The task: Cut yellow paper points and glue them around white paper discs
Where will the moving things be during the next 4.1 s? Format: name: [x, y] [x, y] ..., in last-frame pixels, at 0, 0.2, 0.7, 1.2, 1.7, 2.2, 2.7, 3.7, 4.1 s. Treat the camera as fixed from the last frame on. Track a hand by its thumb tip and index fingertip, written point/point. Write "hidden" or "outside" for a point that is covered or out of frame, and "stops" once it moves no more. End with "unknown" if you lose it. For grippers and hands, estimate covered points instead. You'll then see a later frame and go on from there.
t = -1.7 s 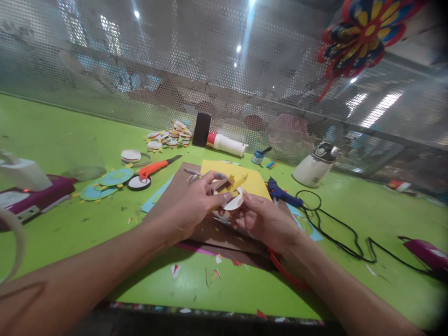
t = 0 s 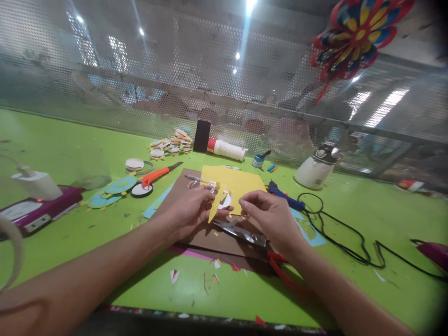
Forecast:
white paper disc with yellow points: [224, 200] [228, 202] [230, 203] [225, 204] [223, 198] [222, 198] [221, 200] [220, 215] [219, 219]
blue hot glue gun: [284, 197] [284, 197] [284, 197] [284, 197] [284, 197] [278, 193] [287, 184] [260, 204] [257, 207]
left hand: [220, 200]/[223, 188] [225, 199]/[229, 191] [230, 205]/[236, 197] [225, 204]/[227, 191] [222, 197]/[223, 187] [220, 197]/[222, 188] [219, 200]/[224, 192] [219, 212]/[225, 209] [221, 213]/[228, 204]
right hand: [239, 201]/[240, 206] [234, 200]/[236, 209] [236, 201]/[237, 208] [228, 206]/[232, 215] [228, 213]/[234, 219] [275, 190]/[275, 186] [288, 191]/[285, 187] [262, 215]/[255, 215] [258, 215]/[253, 218]

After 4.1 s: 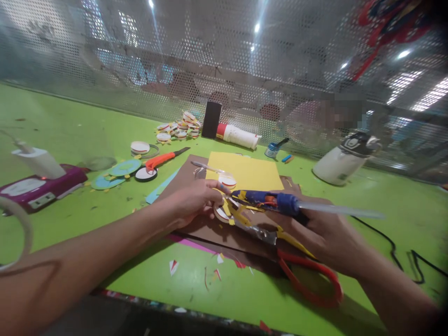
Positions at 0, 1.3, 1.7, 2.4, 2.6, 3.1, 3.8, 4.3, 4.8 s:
white paper disc with yellow points: [225, 211] [227, 212] [227, 211] [228, 211] [228, 211] [228, 213] [228, 207] [230, 211] [231, 221]
blue hot glue gun: [270, 202] [273, 200] [272, 201] [272, 201] [273, 201] [276, 201] [293, 183] [283, 189] [288, 191]
left hand: [227, 204]/[236, 195] [227, 208]/[234, 190] [226, 207]/[233, 189] [228, 208]/[234, 189] [228, 207]/[234, 189] [228, 208]/[235, 188] [227, 202]/[232, 182] [230, 205]/[236, 186] [231, 213]/[239, 190]
right hand: [272, 211]/[264, 214] [272, 213]/[289, 231] [272, 213]/[269, 215] [271, 213]/[272, 217] [271, 213]/[271, 216] [273, 212]/[276, 220] [288, 188]/[288, 185] [288, 184]/[283, 179] [244, 207]/[241, 195]

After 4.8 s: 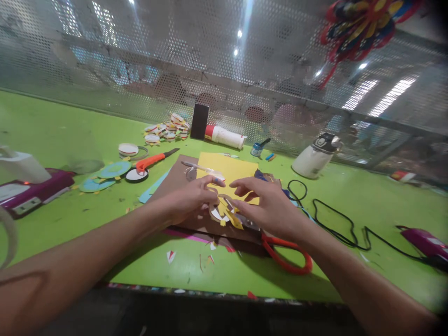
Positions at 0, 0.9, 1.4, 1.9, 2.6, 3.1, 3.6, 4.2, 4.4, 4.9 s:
white paper disc with yellow points: [221, 212] [228, 205] [222, 207] [222, 205] [227, 210] [226, 212] [226, 209] stops
left hand: [221, 204]/[227, 185] [234, 202]/[231, 181] [223, 210]/[226, 184] [223, 210]/[225, 181] [224, 212]/[228, 186] [224, 212]/[229, 185] [224, 208]/[225, 185] stops
right hand: [231, 198]/[228, 188] [241, 194]/[234, 173] [233, 202]/[236, 210] [235, 203]/[235, 213] [240, 206]/[242, 211] [235, 203]/[238, 209] [241, 197]/[238, 199] [232, 198]/[236, 205] stops

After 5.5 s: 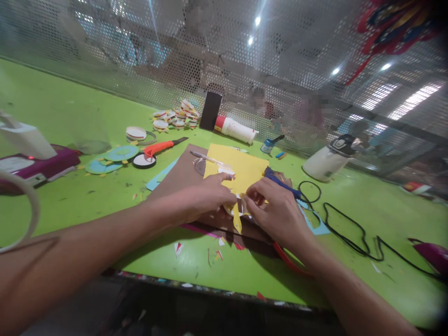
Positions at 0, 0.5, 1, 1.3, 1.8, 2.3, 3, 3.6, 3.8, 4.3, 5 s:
right hand: [249, 198]/[250, 202] [250, 198]/[248, 202] [253, 190]/[254, 197] [251, 194]/[249, 198] [248, 199]/[250, 205] [250, 201]/[250, 207] [251, 203]/[250, 208] [253, 197]/[252, 201] [258, 192]/[258, 198] [245, 198]/[248, 207] [250, 205]/[248, 212]

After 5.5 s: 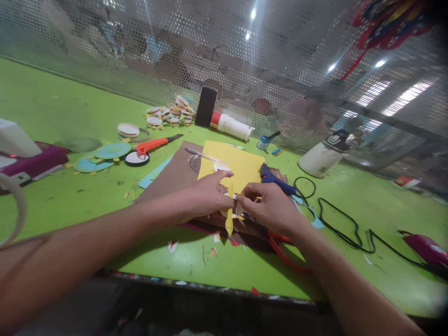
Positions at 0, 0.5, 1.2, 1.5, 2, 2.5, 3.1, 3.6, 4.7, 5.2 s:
white paper disc with yellow points: [234, 205] [233, 206] [233, 205] [232, 205] [233, 202] [232, 203] [236, 209] [235, 208] [231, 183] [225, 178]
left hand: [236, 208]/[237, 177] [234, 210]/[233, 175] [232, 209]/[234, 174] [232, 207]/[231, 173] [233, 205]/[231, 172] [229, 202]/[233, 174] [234, 208]/[246, 176] [234, 204]/[242, 178] [233, 188]/[237, 174] [227, 186]/[234, 173]
right hand: [241, 198]/[242, 208] [243, 199]/[244, 209] [242, 199]/[244, 210] [242, 199]/[240, 205] [243, 191]/[243, 193] [274, 166]/[269, 171] [242, 192]/[245, 201] [240, 196]/[245, 199] [242, 182]/[244, 187] [271, 165]/[270, 170]

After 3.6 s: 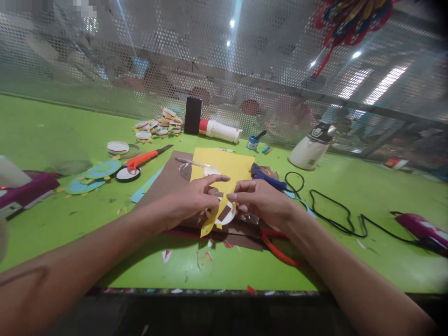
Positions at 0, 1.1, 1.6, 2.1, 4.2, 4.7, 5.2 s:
white paper disc with yellow points: [223, 211] [218, 187] [212, 183] [211, 186] hidden [205, 161] [203, 167]
blue hot glue gun: [266, 177] [266, 177] [266, 177] [260, 175] [278, 171] [265, 173] [269, 173]
left hand: [221, 207]/[230, 181] [219, 192]/[224, 178] [214, 191]/[220, 178] [209, 192]/[212, 183] unknown
right hand: [226, 199]/[232, 201] [227, 185]/[231, 189] [256, 165]/[256, 170] [263, 183]/[263, 178] [270, 173]/[276, 178] [258, 180]/[257, 174] [261, 180]/[259, 173]

